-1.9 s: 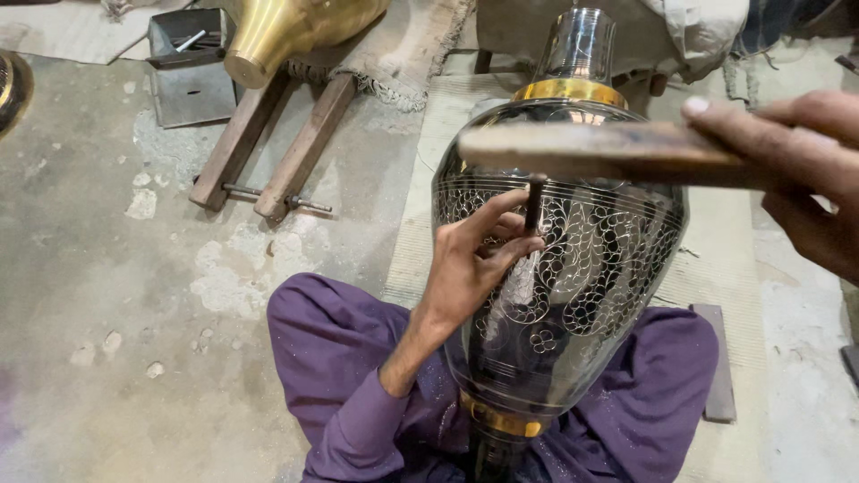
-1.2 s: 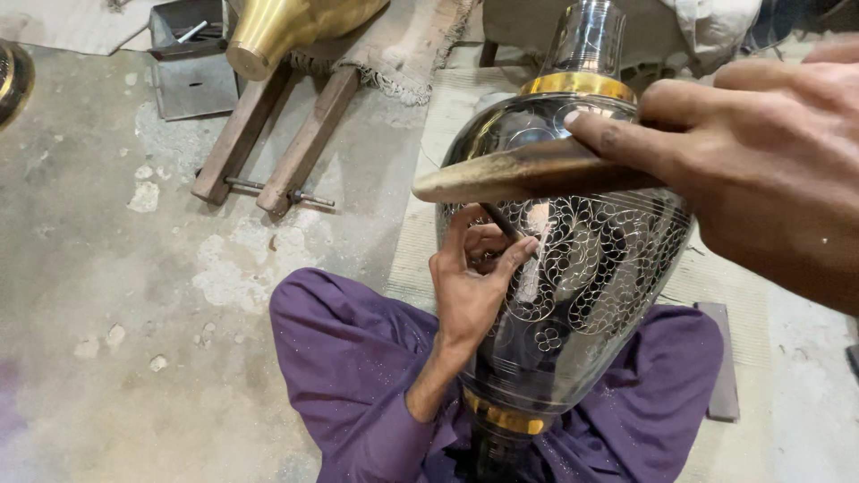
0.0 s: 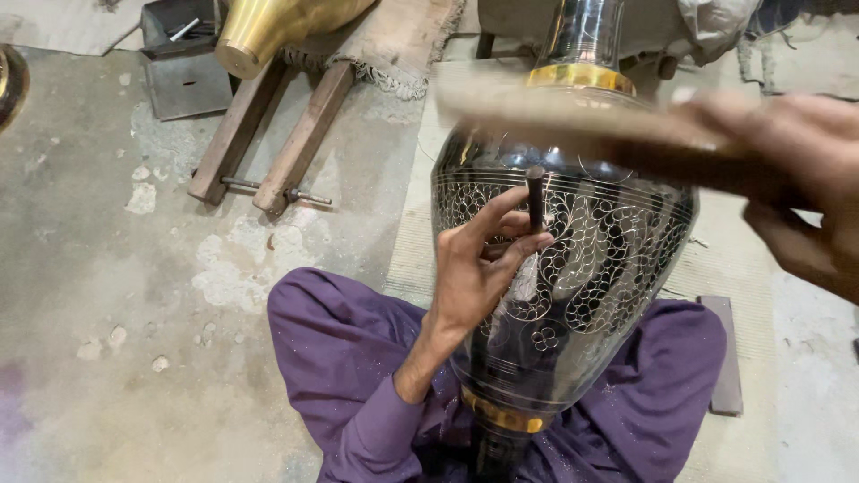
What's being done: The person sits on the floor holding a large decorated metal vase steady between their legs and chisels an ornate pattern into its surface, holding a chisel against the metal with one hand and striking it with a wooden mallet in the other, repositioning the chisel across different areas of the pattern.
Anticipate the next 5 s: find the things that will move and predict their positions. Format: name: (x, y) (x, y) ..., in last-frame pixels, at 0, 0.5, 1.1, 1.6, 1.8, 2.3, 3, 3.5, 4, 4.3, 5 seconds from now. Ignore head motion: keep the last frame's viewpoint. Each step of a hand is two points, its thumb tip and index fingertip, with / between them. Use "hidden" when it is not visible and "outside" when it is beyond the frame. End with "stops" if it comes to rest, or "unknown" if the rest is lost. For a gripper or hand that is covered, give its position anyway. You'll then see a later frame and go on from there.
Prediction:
wooden mallet stick: (624, 140) (690, 194) (772, 256) (698, 251) (688, 255) (687, 288) (697, 222) (801, 243) (821, 425) (746, 282) (808, 323)
dark metal chisel: (536, 205) (588, 237) (593, 243) (581, 236) (586, 253) (573, 264) (548, 217) (571, 239) (597, 294) (584, 242) (590, 262)
left hand: (546, 243)/(537, 196) (555, 257)/(596, 227) (553, 259)/(598, 233) (548, 261)/(587, 224) (553, 266)/(599, 242) (543, 261)/(591, 252) (537, 246)/(551, 198) (544, 263)/(574, 222) (535, 257)/(598, 271) (552, 265)/(591, 229) (551, 264)/(596, 243)
right hand: (747, 185)/(693, 95) (801, 240)/(774, 173) (794, 275)/(805, 231) (756, 321)/(766, 240) (756, 331)/(760, 260) (764, 330)/(797, 294) (801, 271)/(772, 203) (786, 311)/(802, 234) (755, 340)/(775, 303) (767, 341)/(800, 279) (774, 338)/(797, 279)

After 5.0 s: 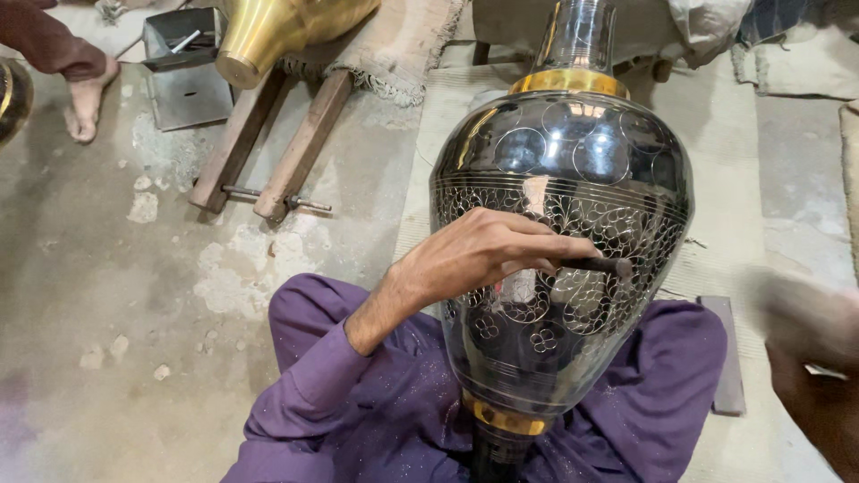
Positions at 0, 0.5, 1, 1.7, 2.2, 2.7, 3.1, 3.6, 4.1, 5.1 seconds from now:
wooden mallet stick: (808, 322) (803, 329) (748, 275) (814, 292) (770, 277) (725, 208) (657, 240) (804, 250) (830, 325) (760, 306)
dark metal chisel: (588, 264) (586, 254) (572, 231) (616, 270) (616, 274) (602, 254) (568, 249) (615, 266) (626, 278) (602, 255)
left hand: (550, 267)/(594, 245) (548, 272)/(590, 241) (561, 275)/(577, 211) (577, 287)/(623, 252) (575, 289)/(622, 260) (572, 277)/(603, 234) (557, 270)/(573, 227) (577, 289)/(618, 248) (579, 294)/(625, 264) (575, 282)/(610, 238)
right hand: (775, 338)/(796, 278) (763, 332)/(781, 291) (714, 375)/(792, 311) (687, 367)/(710, 365) (724, 351)/(756, 343) (737, 316)/(774, 280) (741, 307)/(761, 254) (725, 352)/(764, 341) (714, 362)/(749, 351) (684, 375)/(723, 352)

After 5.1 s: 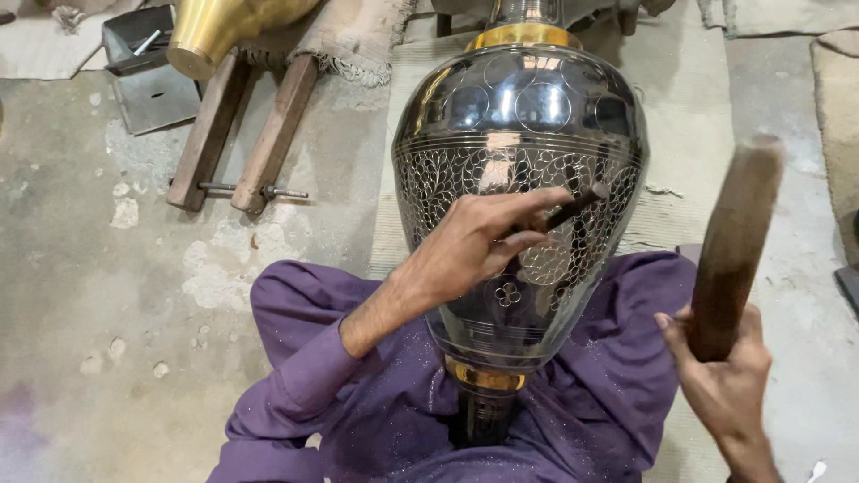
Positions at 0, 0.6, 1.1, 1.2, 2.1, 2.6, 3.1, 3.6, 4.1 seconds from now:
wooden mallet stick: (735, 248) (705, 200) (676, 241) (720, 247) (686, 246) (760, 280) (784, 249) (651, 158) (692, 187)
dark metal chisel: (569, 211) (576, 213) (593, 235) (594, 241) (595, 229) (602, 253) (591, 235) (534, 203) (567, 210)
left hand: (547, 241)/(575, 192) (547, 246)/(575, 195) (555, 256)/(598, 220) (553, 257)/(599, 224) (553, 250)/(597, 216) (557, 248)/(609, 235) (552, 246)/(593, 219) (529, 232)/(530, 185) (542, 241)/(562, 193)
right hand: (667, 324)/(703, 297) (737, 281)/(764, 232) (699, 302)/(734, 277) (695, 305)/(733, 281) (666, 324)/(706, 277) (712, 315)/(775, 277) (721, 297)/(773, 266) (747, 214)/(747, 126) (747, 263)/(758, 177)

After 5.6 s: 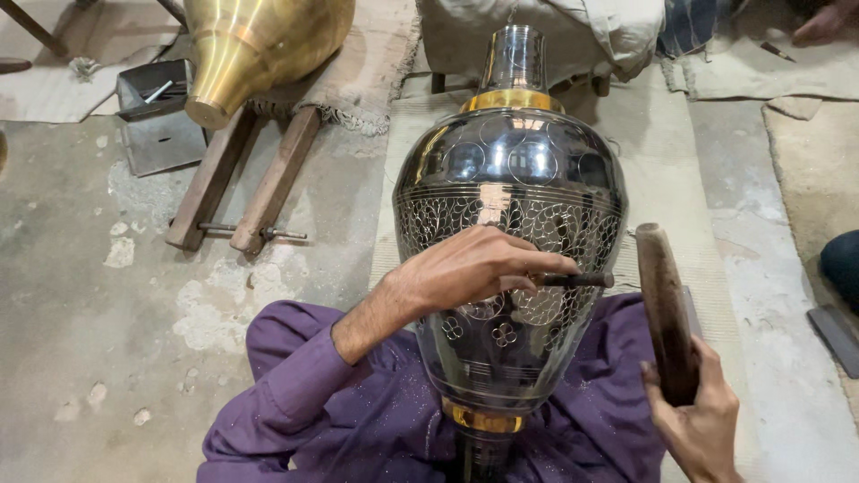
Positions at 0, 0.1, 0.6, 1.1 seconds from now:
wooden mallet stick: (666, 314) (638, 312) (777, 359) (720, 272)
dark metal chisel: (570, 280) (568, 283) (571, 291) (546, 259)
left hand: (533, 292)/(581, 265) (532, 290)/(582, 267) (532, 282)/(577, 272) (524, 279)/(550, 240)
right hand: (646, 369)/(684, 333) (640, 374)/(672, 326) (673, 360)/(717, 331) (711, 331)/(736, 278)

